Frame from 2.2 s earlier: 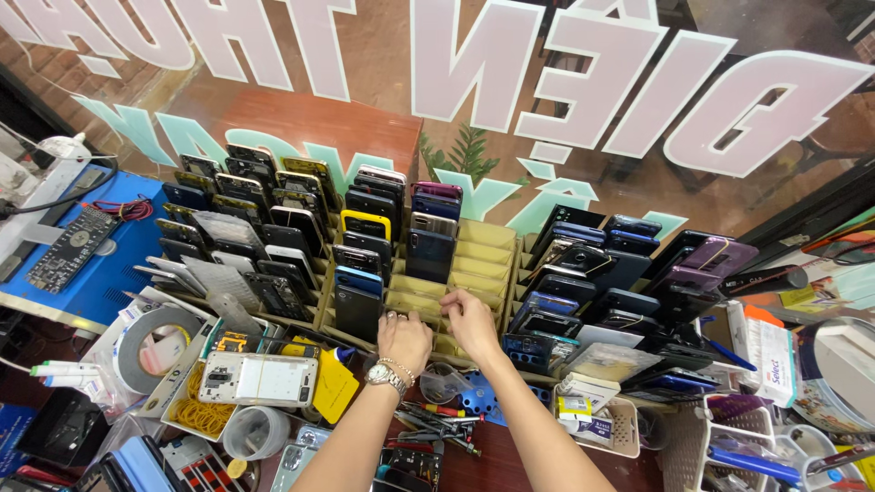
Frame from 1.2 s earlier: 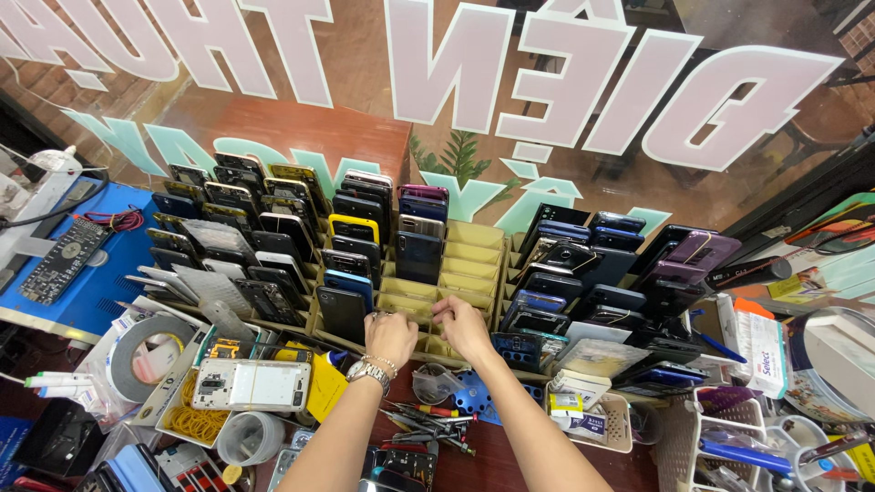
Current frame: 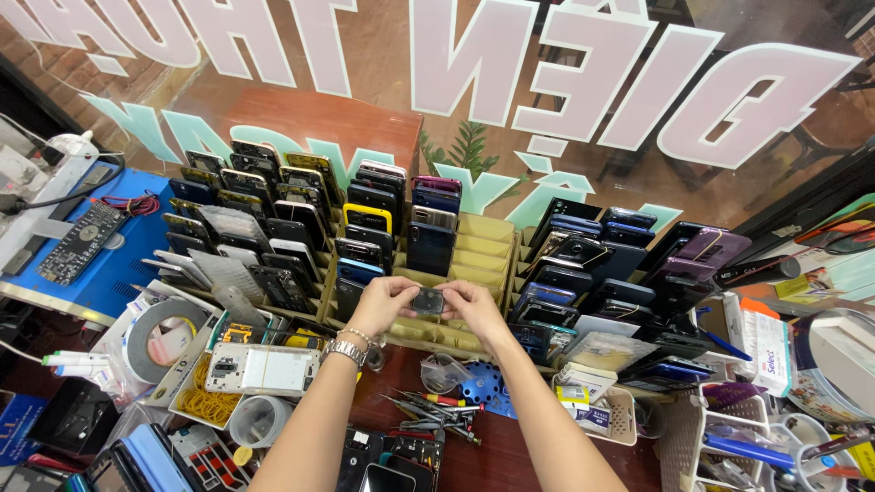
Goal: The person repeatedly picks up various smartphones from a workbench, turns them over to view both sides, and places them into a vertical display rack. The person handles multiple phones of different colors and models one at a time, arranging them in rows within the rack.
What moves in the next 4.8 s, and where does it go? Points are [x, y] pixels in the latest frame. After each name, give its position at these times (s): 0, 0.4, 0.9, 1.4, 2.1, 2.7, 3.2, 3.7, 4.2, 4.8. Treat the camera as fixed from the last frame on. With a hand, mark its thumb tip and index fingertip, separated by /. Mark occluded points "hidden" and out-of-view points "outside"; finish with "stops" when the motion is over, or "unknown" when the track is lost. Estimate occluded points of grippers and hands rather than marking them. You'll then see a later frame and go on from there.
small black phone part: [428, 301] [443, 308] [474, 391] [511, 455] [505, 450] stops
pale green smartphone: [388, 480] [388, 480] [388, 480] [388, 480] [388, 480] [394, 451] [381, 412] [400, 404] [407, 362] [409, 327]
left hand: [417, 288]/[422, 290] [422, 302]/[430, 296] [457, 378]/[461, 375] [470, 437]/[475, 428] [364, 450]/[362, 446] [363, 456]/[362, 458] [368, 426]/[389, 424] [377, 419]/[396, 410] [391, 370]/[404, 357] [392, 315]/[408, 309]
right hand: [446, 291]/[435, 291] [462, 303]/[451, 300] [489, 392]/[485, 389] [521, 463]/[522, 456] [415, 467]/[420, 464] [394, 470]/[408, 450] [352, 479]/[358, 451] [405, 403]/[404, 407] [418, 346]/[414, 349] [421, 297]/[419, 301]

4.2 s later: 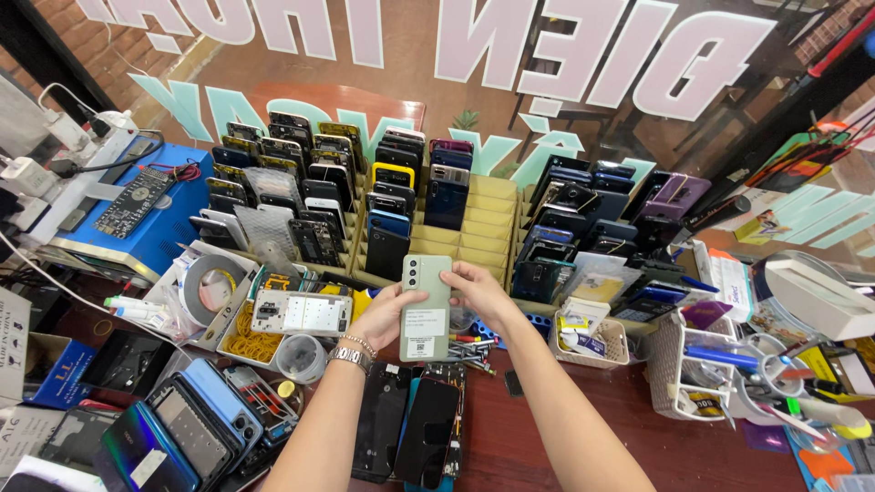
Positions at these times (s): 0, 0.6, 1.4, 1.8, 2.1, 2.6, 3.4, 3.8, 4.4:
pale green smartphone: [425, 307] [427, 274] [443, 199] [442, 195] [443, 196] [440, 219] [441, 210] stops
red iPhone: [428, 430] [428, 430] [428, 430] [428, 430] [428, 430] [428, 430] [428, 430] [428, 430] [441, 399]
left hand: [424, 292]/[431, 287] [422, 248]/[432, 246] [424, 195]/[427, 170] [420, 193]/[424, 171] [420, 193]/[427, 170] [422, 217]/[421, 195] [425, 254]/[429, 247] [411, 299]/[415, 293] [450, 424]/[418, 380]
right hand: [444, 272]/[440, 277] [444, 235]/[441, 240] [460, 175]/[461, 175] [460, 173]/[460, 173] [462, 176]/[461, 174] [458, 202]/[458, 200] [455, 234]/[459, 230] [430, 292]/[432, 297] [470, 379]/[469, 376]

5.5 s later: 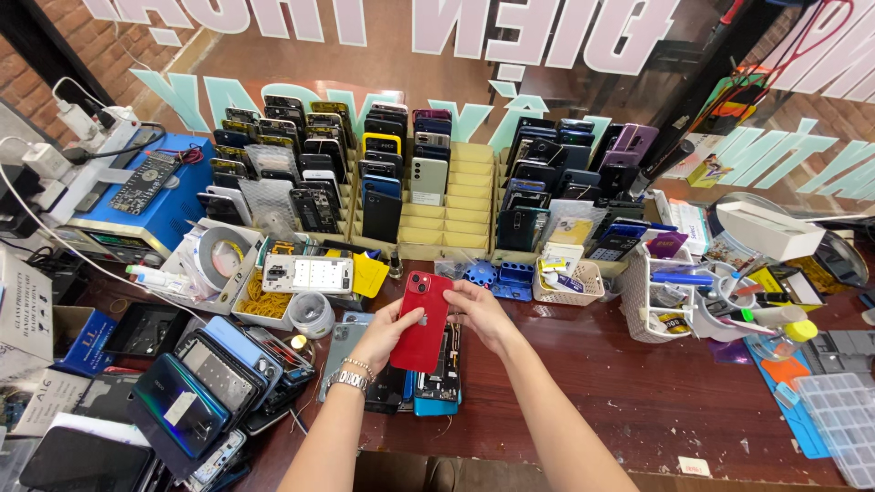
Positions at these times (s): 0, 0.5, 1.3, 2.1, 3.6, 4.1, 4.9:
red iPhone: [421, 323] [430, 301] [428, 185] stops
glossy black phone with small white sticker: [387, 387] [387, 387] [387, 387] [387, 387] [387, 387] [402, 355] [393, 336]
left hand: [422, 309]/[428, 305] [412, 278]/[425, 278] [408, 176]/[409, 165] [418, 188]/[404, 162] [381, 263]/[382, 258] [396, 349]/[369, 329] [385, 325]/[381, 326]
right hand: [447, 292]/[444, 294] [445, 259]/[442, 267] [442, 164]/[443, 162] [438, 172]/[437, 173] [417, 271]/[419, 265] [418, 301]/[413, 304] [417, 310]/[420, 305]

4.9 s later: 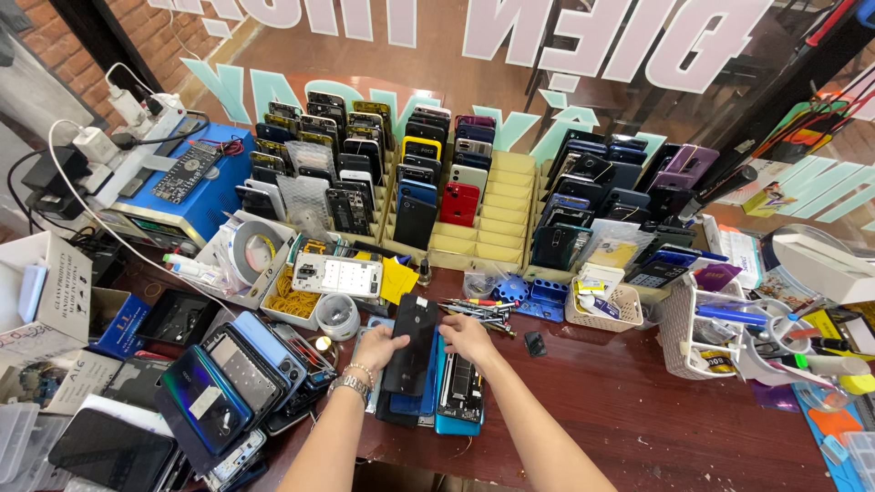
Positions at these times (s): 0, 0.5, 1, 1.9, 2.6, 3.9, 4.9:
red iPhone: [458, 204] [458, 204] [458, 204] [466, 189] [535, 132] [521, 140] [521, 140]
glossy black phone with small white sticker: [410, 344] [431, 291] [417, 280] [442, 236] [510, 194] [490, 203] [466, 196]
left hand: [408, 340]/[403, 340] [418, 277]/[419, 267] [413, 249]/[434, 260] [445, 205]/[445, 203] [517, 164]/[517, 157] [496, 175]/[497, 174] [449, 205]/[441, 187]
right hand: [442, 327]/[444, 321] [447, 271]/[445, 265] [446, 245]/[435, 245] [471, 198]/[474, 192] [546, 134]/[550, 133] [525, 152]/[523, 153] [478, 182]/[479, 177]

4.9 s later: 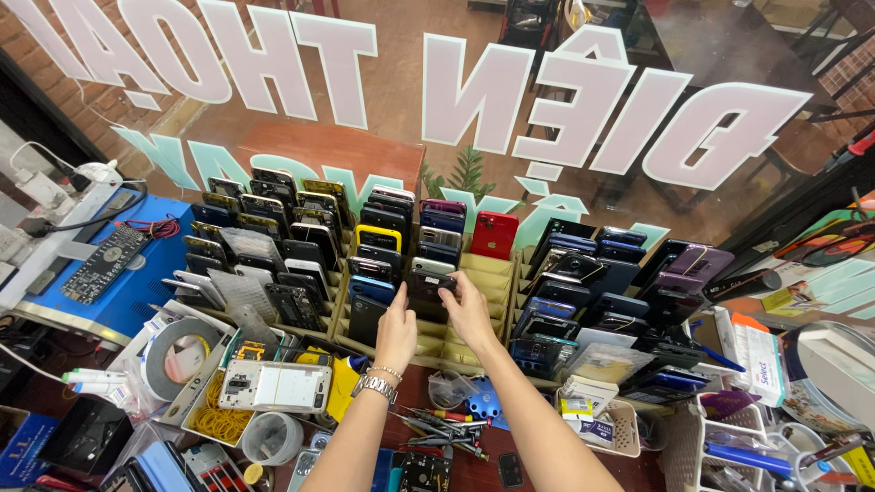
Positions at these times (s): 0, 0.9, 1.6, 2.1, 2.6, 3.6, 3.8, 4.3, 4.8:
shiny blue smartphone: [380, 471] [380, 471] [386, 471] [381, 469] [374, 436] [418, 396] [421, 386] [430, 301] [428, 304]
left hand: [408, 310]/[401, 284] [384, 358]/[395, 352] outside/[331, 467] [364, 482]/[348, 466] [348, 447]/[342, 432] [395, 400]/[397, 382] [403, 384]/[405, 364] [401, 318]/[400, 293] [399, 280]/[400, 275]
right hand: [440, 288]/[443, 279] [429, 355]/[433, 345] [410, 442]/[409, 434] [404, 455]/[402, 447] [381, 446]/[388, 426] [426, 388]/[427, 378] [434, 375]/[434, 372] [441, 302]/[448, 295] [438, 308]/[450, 301]

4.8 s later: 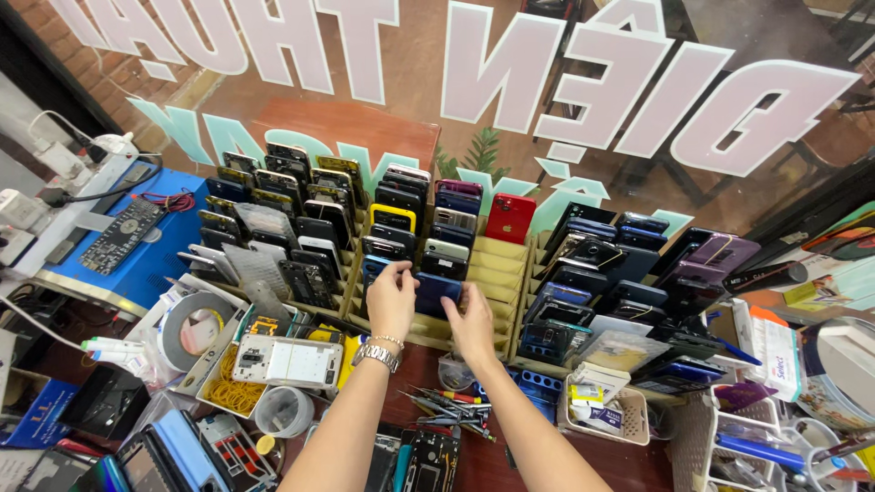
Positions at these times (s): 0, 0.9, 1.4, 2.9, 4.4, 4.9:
pale green smartphone: [447, 249] [455, 248] [529, 224] [509, 228] [501, 240] [501, 240]
dark grey phone with barcode label: [383, 465] [383, 465] hidden hidden [404, 432] [403, 428]
left hand: [407, 270]/[409, 264] [425, 243]/[433, 230] [500, 224]/[512, 196] [501, 249]/[480, 216] [370, 458]/[359, 435] [360, 488]/[345, 466]
right hand: [446, 299]/[458, 292] [472, 255]/[474, 253] [547, 220]/[550, 218] [520, 243]/[532, 224] [391, 411]/[395, 390] [399, 444]/[405, 422]

